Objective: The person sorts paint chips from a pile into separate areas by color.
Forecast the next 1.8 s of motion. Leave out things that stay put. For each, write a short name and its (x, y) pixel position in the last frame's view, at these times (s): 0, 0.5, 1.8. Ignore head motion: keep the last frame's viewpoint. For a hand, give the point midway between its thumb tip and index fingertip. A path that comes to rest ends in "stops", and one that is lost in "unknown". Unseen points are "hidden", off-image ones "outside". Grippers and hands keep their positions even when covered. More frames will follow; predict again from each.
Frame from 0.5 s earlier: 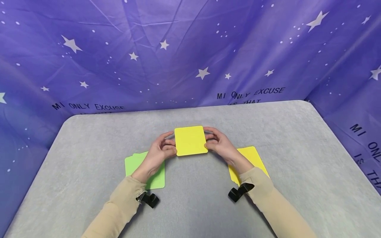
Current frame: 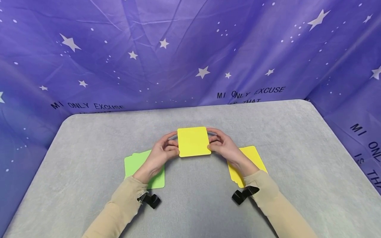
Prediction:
yellow square paint chip: (194, 141) (200, 144) (225, 150)
left hand: (180, 143) (186, 145) (212, 150)
right hand: (210, 138) (216, 141) (242, 147)

